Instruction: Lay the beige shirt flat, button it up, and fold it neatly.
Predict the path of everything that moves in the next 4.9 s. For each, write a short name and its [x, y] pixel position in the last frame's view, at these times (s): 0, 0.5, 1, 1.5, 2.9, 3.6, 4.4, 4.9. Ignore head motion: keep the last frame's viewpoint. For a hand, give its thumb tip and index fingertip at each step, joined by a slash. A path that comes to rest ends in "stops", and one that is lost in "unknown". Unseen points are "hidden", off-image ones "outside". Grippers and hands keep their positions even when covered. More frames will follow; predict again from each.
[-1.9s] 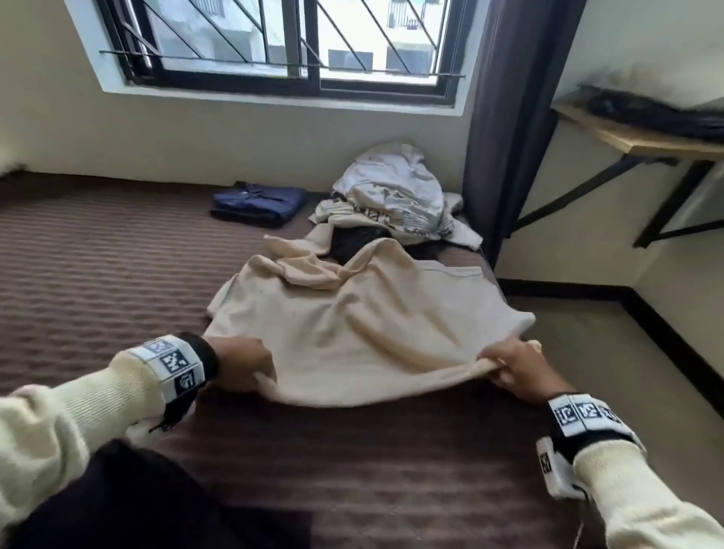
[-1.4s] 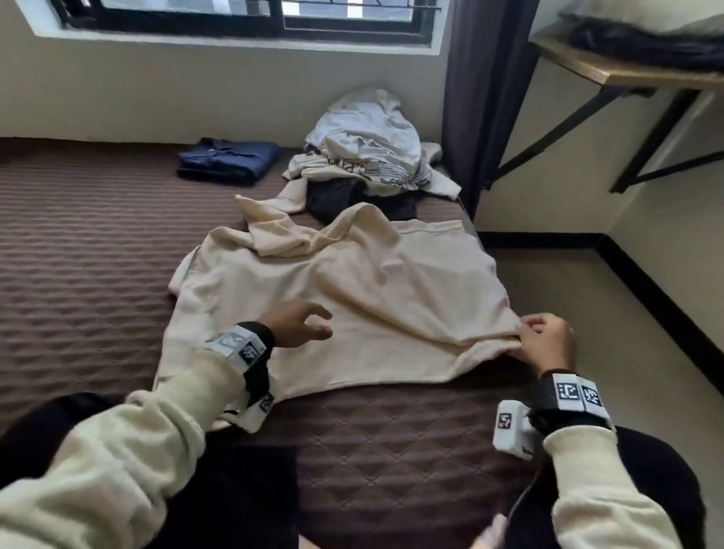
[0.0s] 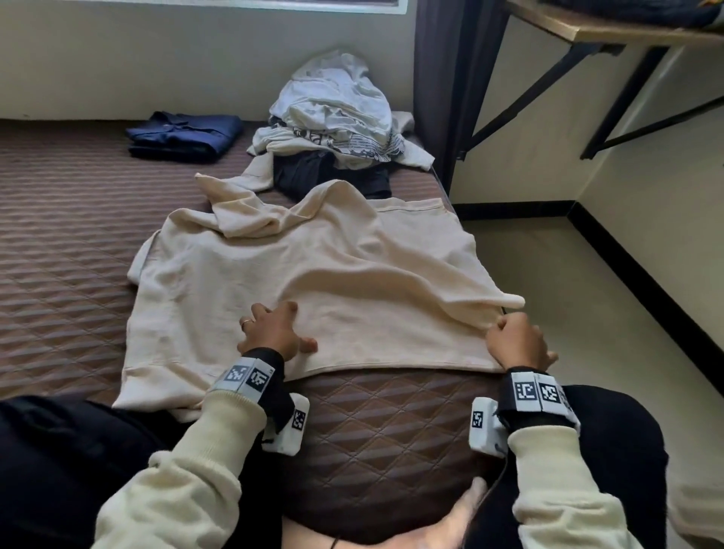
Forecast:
beige shirt: [322, 289] [328, 290] [327, 285] [319, 246] [328, 270] [324, 270] [326, 269] [332, 277]
left hand: [315, 341]/[295, 310] [261, 227]/[256, 209] [278, 221]/[282, 212] [237, 122]/[238, 123] [138, 341]/[116, 339] [324, 322]/[322, 304] [347, 332]/[337, 325] [191, 280]/[193, 283]
right hand: [501, 327]/[497, 327] [450, 212]/[445, 221] [437, 198]/[442, 199] [457, 158]/[454, 154] [503, 310]/[510, 310] [480, 301]/[502, 320] [525, 286]/[526, 287] [317, 365]/[316, 362]

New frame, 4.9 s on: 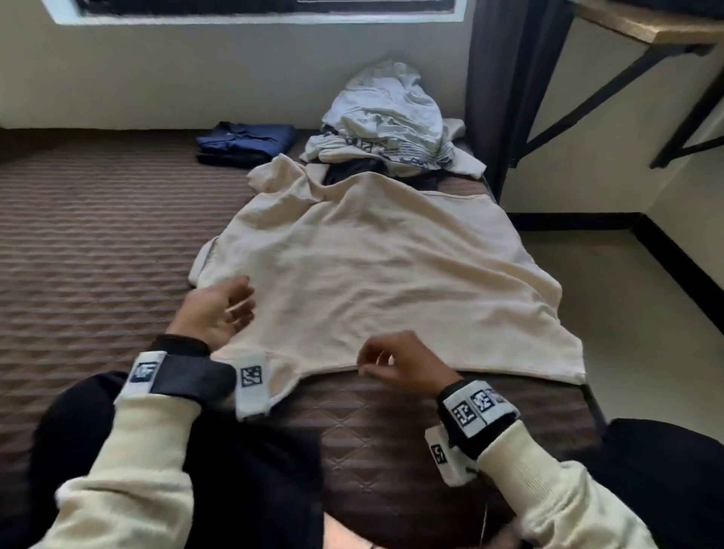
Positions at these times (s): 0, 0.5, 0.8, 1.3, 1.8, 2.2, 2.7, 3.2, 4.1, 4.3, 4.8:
beige shirt: [379, 283] [368, 288] [377, 280] [387, 273] [379, 276] [371, 277] [376, 278] [365, 283] [369, 279] [364, 275] [367, 263]
left hand: [248, 279]/[250, 282] [149, 307]/[149, 310] [212, 301]/[219, 306] [230, 275]/[226, 276] [121, 214]/[133, 226] [108, 214]/[91, 221] [303, 319]/[278, 304] [228, 302]/[227, 301] [315, 393]/[293, 341] [283, 338]/[289, 329] [283, 294]/[291, 283]
right hand: [361, 370]/[360, 366] [248, 405]/[229, 388] [279, 295]/[273, 304] [314, 254]/[302, 263] [281, 290]/[281, 287] [300, 323]/[298, 319] [321, 384]/[308, 376] [473, 389]/[482, 351] [496, 346]/[506, 349] [509, 350]/[515, 348] [543, 312]/[534, 308]

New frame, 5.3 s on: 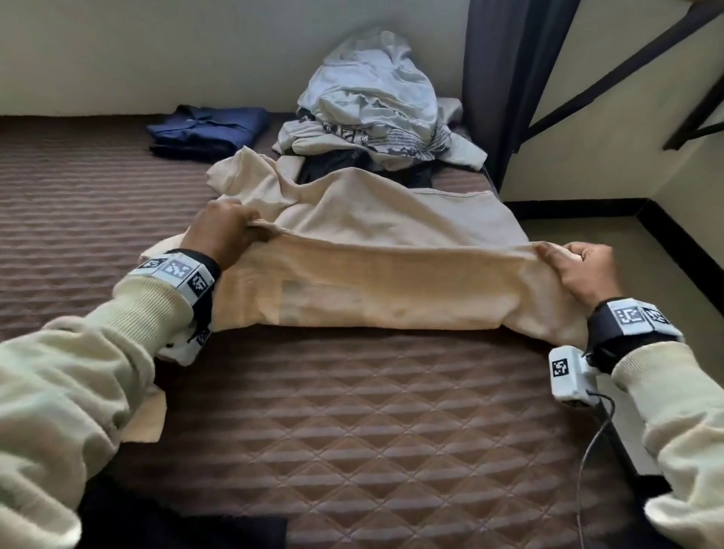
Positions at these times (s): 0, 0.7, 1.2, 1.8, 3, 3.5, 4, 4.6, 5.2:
beige shirt: [368, 260] [352, 261] [358, 257] [348, 259] [325, 266] [337, 253] [342, 255] [339, 258] [347, 256]
left hand: [270, 233]/[254, 227] [349, 311]/[344, 284] [348, 317]/[343, 284] [279, 321]/[279, 313] [162, 251]/[177, 251] [228, 329]/[235, 323] [227, 319]/[229, 308] [228, 287]/[250, 304] [202, 250]/[213, 271]
right hand: [536, 244]/[554, 266] [551, 316]/[548, 301] [552, 314]/[571, 305] [498, 310]/[500, 294] [288, 319]/[301, 308] [491, 254]/[448, 260] [390, 228]/[403, 249] [472, 242]/[479, 240] [529, 215]/[511, 208]

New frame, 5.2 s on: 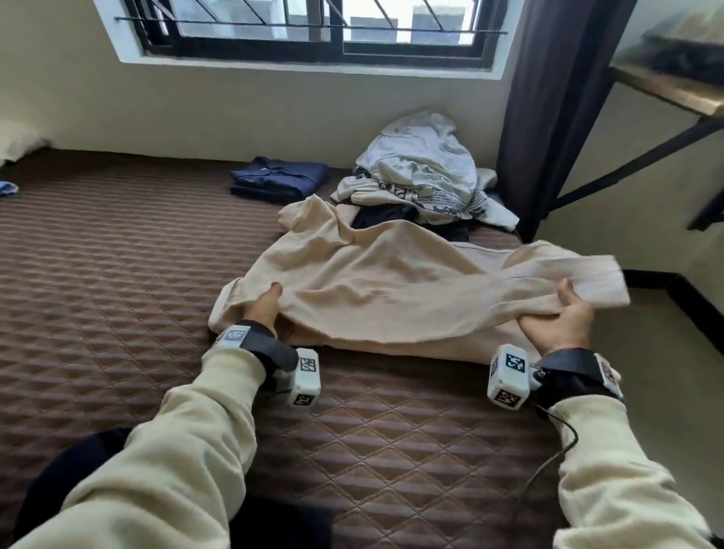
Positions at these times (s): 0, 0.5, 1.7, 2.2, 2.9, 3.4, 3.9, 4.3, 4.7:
beige shirt: [396, 292] [392, 295] [394, 292] [386, 323] [393, 361] [389, 357] [381, 351] stops
left hand: [277, 274]/[279, 293] [279, 311]/[278, 305] [271, 301]/[255, 311] [222, 329]/[194, 345] [197, 367]/[180, 343] [261, 378]/[250, 357] [263, 392]/[258, 358] [226, 374]/[230, 356] [299, 343]/[296, 311]
right hand: [561, 271]/[544, 265] [551, 324]/[552, 330] [557, 326]/[550, 350] [565, 376]/[572, 370] [611, 455]/[618, 450] [386, 365]/[387, 364] [336, 333]/[342, 320] [352, 315]/[344, 304] [306, 387]/[306, 359]

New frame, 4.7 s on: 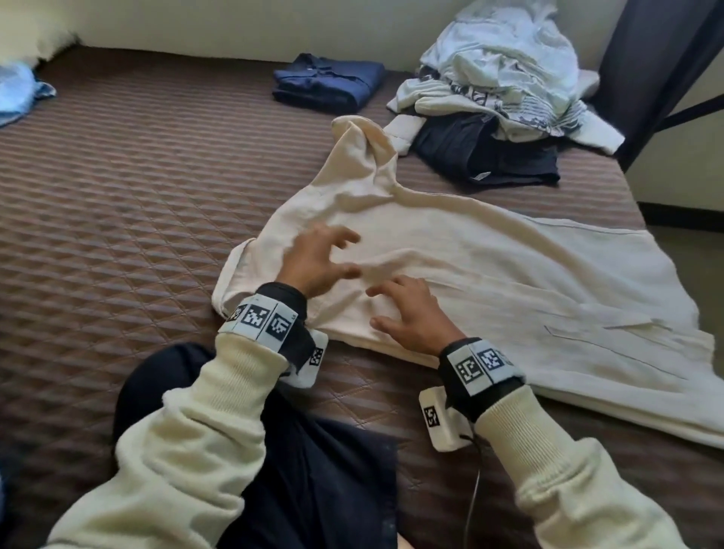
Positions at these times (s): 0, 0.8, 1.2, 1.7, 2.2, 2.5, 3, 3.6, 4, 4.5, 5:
beige shirt: [452, 289] [472, 294] [457, 294] [463, 291] [458, 297] [465, 289] [484, 302] [472, 321] [456, 313] [451, 312] [467, 313]
left hand: [363, 269]/[359, 234] [427, 345]/[454, 300] [434, 359]/[437, 299] [422, 220]/[423, 198] [405, 203]/[407, 192] [398, 170]/[397, 166] [378, 202]/[398, 193] [359, 294]/[389, 298] [432, 319]/[476, 309] [423, 310]/[446, 307] [283, 233]/[284, 210]
right hand: [369, 316]/[368, 288] [584, 344]/[608, 313] [661, 365]/[667, 365] [612, 240]/[617, 230] [619, 210]/[622, 208] [650, 216]/[644, 213] outside/[720, 281] outside/[722, 372] [591, 379]/[592, 332] [578, 368]/[552, 325] [369, 219]/[381, 231]

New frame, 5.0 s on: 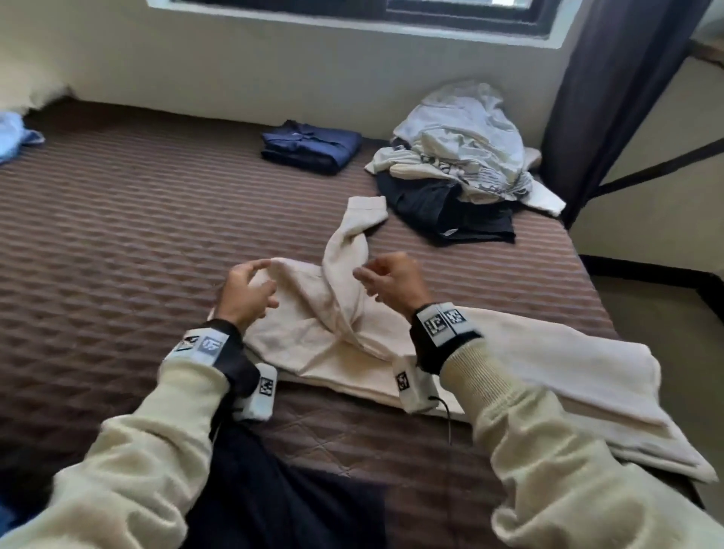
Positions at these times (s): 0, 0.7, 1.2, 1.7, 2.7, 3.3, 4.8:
beige shirt: [441, 357] [437, 346] [427, 356] [424, 355] [422, 353] [435, 355] [433, 351]
left hand: [269, 282]/[270, 260] [318, 272]/[316, 277] [266, 301]/[270, 285] [332, 318]/[322, 304] [371, 338]/[358, 317] [383, 349]/[361, 323] [411, 382]/[468, 363]
right hand: [351, 271]/[361, 281] [395, 294]/[391, 284] [390, 349]/[381, 331] [386, 271]/[399, 267] [373, 269]/[382, 258] [523, 313]/[524, 311] [620, 367]/[622, 368]

